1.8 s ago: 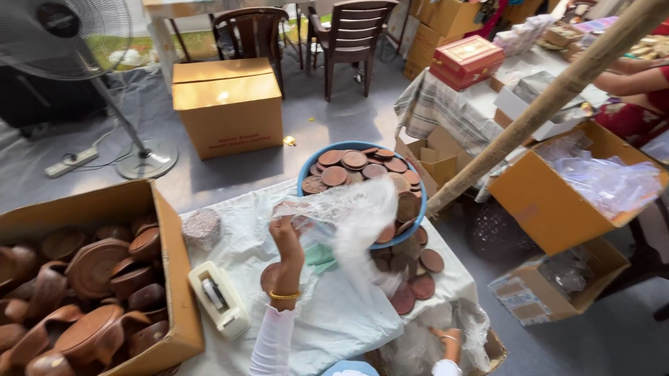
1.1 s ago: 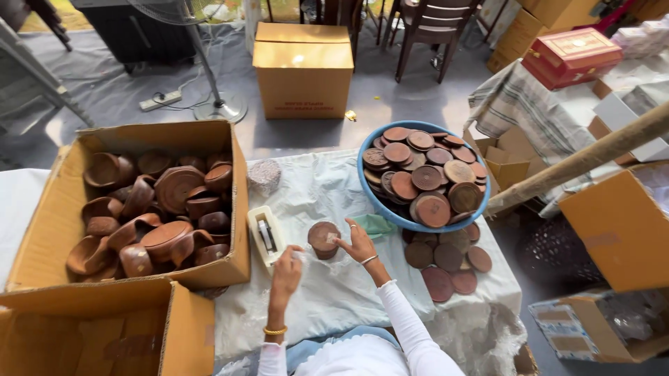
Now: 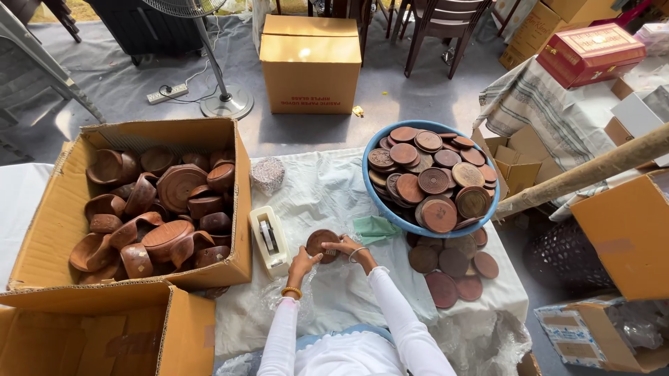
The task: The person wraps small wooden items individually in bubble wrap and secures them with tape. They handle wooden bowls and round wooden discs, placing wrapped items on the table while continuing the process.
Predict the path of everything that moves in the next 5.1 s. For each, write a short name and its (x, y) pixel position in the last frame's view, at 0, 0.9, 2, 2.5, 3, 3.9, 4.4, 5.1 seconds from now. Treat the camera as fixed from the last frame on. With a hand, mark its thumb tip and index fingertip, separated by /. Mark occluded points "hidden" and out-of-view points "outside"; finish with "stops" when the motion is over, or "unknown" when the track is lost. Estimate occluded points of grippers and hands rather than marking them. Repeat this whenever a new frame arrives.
clear bubble wrap sheet: (278, 292) (278, 292) (381, 285) (349, 265) (330, 263) (303, 197) (337, 220) (336, 231)
small round wooden jar: (323, 248) (326, 232) (320, 236) stops
small dark wooden lid: (322, 243) (319, 243) (329, 262) stops
left hand: (323, 254)/(305, 249) (307, 264)/(309, 261) (377, 273)/(377, 257) (329, 257)/(329, 230) (316, 230)/(313, 216) (259, 168)/(254, 168) (337, 211)/(336, 181) (318, 209)/(318, 189)
right hand: (324, 244)/(336, 245) (320, 249)/(336, 219) (393, 292)/(395, 278) (428, 346)/(439, 349) unknown

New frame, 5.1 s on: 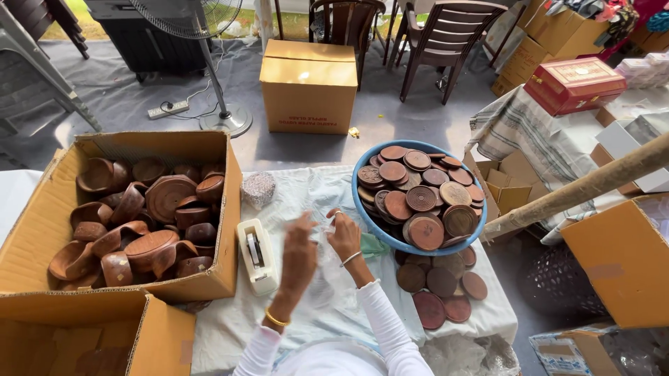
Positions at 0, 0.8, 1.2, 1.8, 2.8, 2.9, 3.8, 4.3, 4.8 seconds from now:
clear bubble wrap sheet: (327, 263) (309, 252) (312, 260) (296, 262) (334, 254) (323, 250) (317, 258) (321, 268) (330, 266)
left hand: (310, 240)/(310, 220) (289, 229)/(294, 220) (278, 237)/(289, 219) (285, 227)/(284, 223) (313, 233)/(310, 230) (311, 221)/(304, 215) (313, 222)/(310, 213) (315, 216)/(308, 216) (332, 250)/(330, 247)
right hand: (328, 231)/(329, 216) (312, 261)/(327, 227) (329, 236)/(324, 228) (294, 249)/(306, 217) (357, 226)/(354, 220) (347, 243)/(347, 234) (330, 251)/(324, 241) (322, 242)/(326, 234) (337, 227)/(336, 232)

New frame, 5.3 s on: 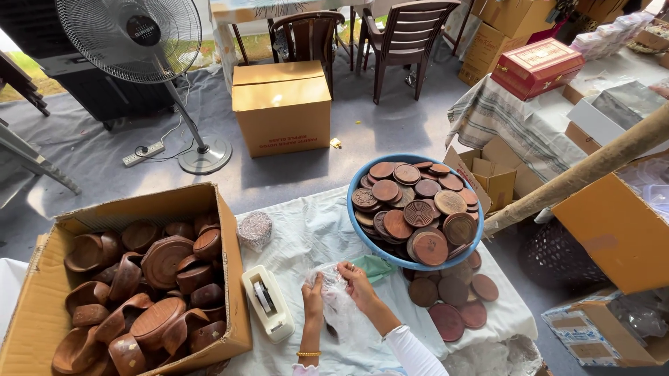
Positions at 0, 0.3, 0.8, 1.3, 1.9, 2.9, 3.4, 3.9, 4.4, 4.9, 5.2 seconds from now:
clear bubble wrap sheet: (339, 305) (346, 311) (345, 306) (364, 304) (334, 298) (349, 301) (346, 289) (339, 311) (339, 310) (345, 315) (354, 319)
left hand: (319, 272)/(326, 276) (334, 280)/(335, 292) (326, 286)/(327, 279) (351, 285)/(353, 286) (309, 272)/(310, 262) (353, 273)/(352, 240) (349, 268)/(347, 248) (315, 263)/(317, 254) (315, 261)/(316, 255) (320, 267)/(320, 262) (335, 264)/(334, 259)
right hand: (339, 265)/(338, 268) (340, 259)/(340, 262) (340, 253)/(340, 253) (360, 239)/(359, 240) (347, 269)/(348, 266) (347, 284)/(341, 250) (350, 285)/(345, 249) (337, 284)/(345, 282) (337, 286)/(345, 282) (339, 272)/(340, 270) (361, 267)/(357, 268)

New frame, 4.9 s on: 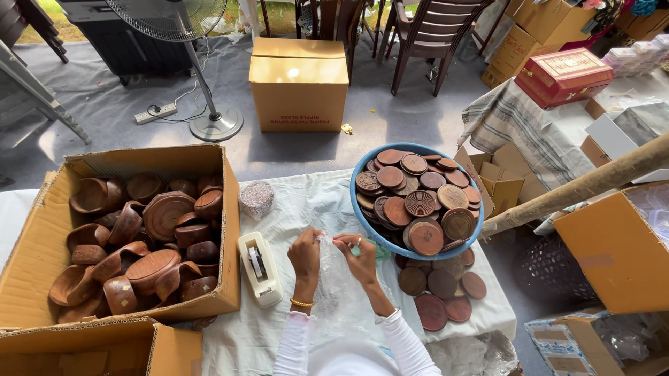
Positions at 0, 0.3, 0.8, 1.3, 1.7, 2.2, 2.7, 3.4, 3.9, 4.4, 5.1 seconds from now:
clear bubble wrap sheet: (334, 284) (342, 290) (378, 305) (363, 283) (370, 281) (372, 303) (350, 295) (349, 305) (349, 317) stops
left hand: (317, 236)/(317, 231) (331, 236)/(331, 230) (358, 265)/(353, 255) (350, 272)/(349, 270) (354, 259)/(345, 250) (347, 238)/(349, 241) (328, 233)/(325, 236) (350, 242)/(352, 238) (344, 240)/(348, 240) (345, 242)/(349, 244) (350, 248)/(351, 247)
right hand: (335, 242)/(335, 241) (356, 241)/(353, 242) (358, 230)/(356, 230) (381, 209)/(377, 209) (363, 219)/(360, 222) (360, 227)/(356, 228) (370, 255)/(362, 255) (367, 239)/(358, 237) (356, 245)/(353, 241) (353, 247)/(350, 234) (357, 251)/(367, 254)

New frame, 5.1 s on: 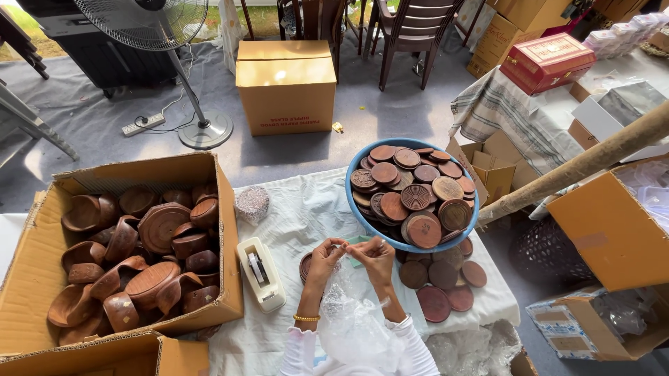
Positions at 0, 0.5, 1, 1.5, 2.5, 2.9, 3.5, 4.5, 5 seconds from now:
clear bubble wrap sheet: (350, 319) (348, 315) (355, 294) (334, 254) (333, 260) (346, 271) (344, 288) (337, 271) (340, 289)
left hand: (345, 245)/(346, 244) (336, 240)/(336, 241) (310, 218)/(307, 220) (342, 256)/(323, 262) (297, 244)/(306, 240) (346, 256)/(333, 250) (329, 248)/(323, 255) (311, 245)/(316, 244) (317, 244)/(317, 247)
right hand: (353, 248)/(362, 250) (367, 240)/(356, 236) (340, 249)/(335, 252) (344, 232)/(345, 233) (361, 222)/(353, 225) (356, 221)/(351, 223) (332, 256)/(334, 238) (343, 229)/(352, 215) (331, 252)/(326, 232)

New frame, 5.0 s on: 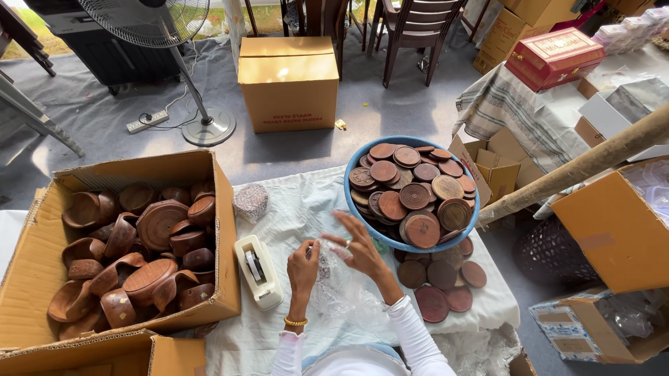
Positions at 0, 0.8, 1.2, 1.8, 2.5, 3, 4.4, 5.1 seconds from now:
clear bubble wrap sheet: (340, 287) (344, 282) (346, 275) (358, 294) (351, 292) (350, 295) (364, 279) (341, 266)
left hand: (316, 241)/(316, 245) (329, 246)/(324, 245) (282, 237)/(288, 239) (314, 238)/(313, 229) (336, 250)/(337, 245) (337, 249)/(339, 243) (477, 328)/(488, 283) (316, 251)/(310, 254)
right hand: (329, 250)/(325, 230) (333, 242)/(336, 229) (358, 235)/(361, 226) (341, 258)/(342, 249) (345, 249)/(345, 245) (342, 252)/(344, 246) (341, 256)/(345, 253) (346, 206)/(351, 204)

